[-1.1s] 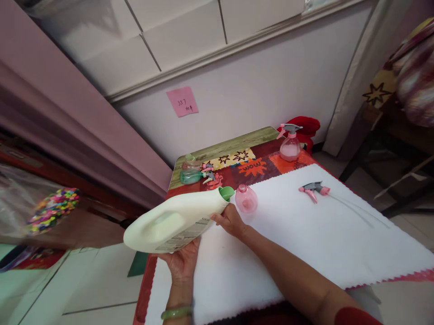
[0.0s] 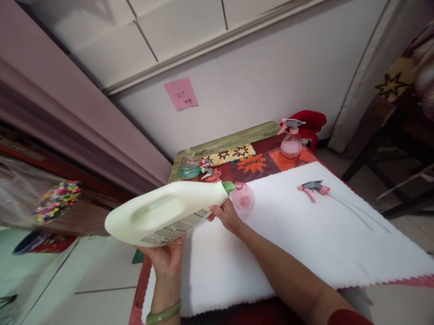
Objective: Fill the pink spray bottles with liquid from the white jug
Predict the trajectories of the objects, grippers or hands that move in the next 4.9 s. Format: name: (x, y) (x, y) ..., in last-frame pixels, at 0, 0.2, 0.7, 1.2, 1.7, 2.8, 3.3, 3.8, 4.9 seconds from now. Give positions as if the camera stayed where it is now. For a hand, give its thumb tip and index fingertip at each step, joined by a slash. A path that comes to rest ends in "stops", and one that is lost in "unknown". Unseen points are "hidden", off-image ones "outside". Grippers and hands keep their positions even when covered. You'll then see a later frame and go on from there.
left hand: (131, 243)/(148, 214) (131, 242)/(148, 213) (130, 240)/(145, 212) (126, 242)/(142, 212) (122, 241)/(137, 214) stops

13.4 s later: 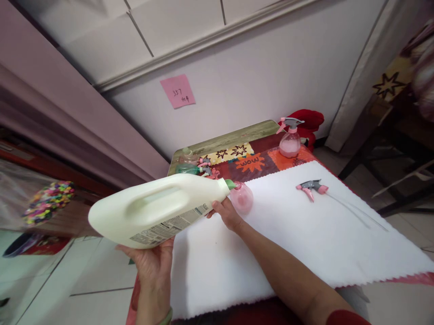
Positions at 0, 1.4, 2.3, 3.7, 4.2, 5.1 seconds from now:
left hand: (111, 245)/(132, 213) (108, 245)/(130, 212) (102, 247)/(129, 211) stops

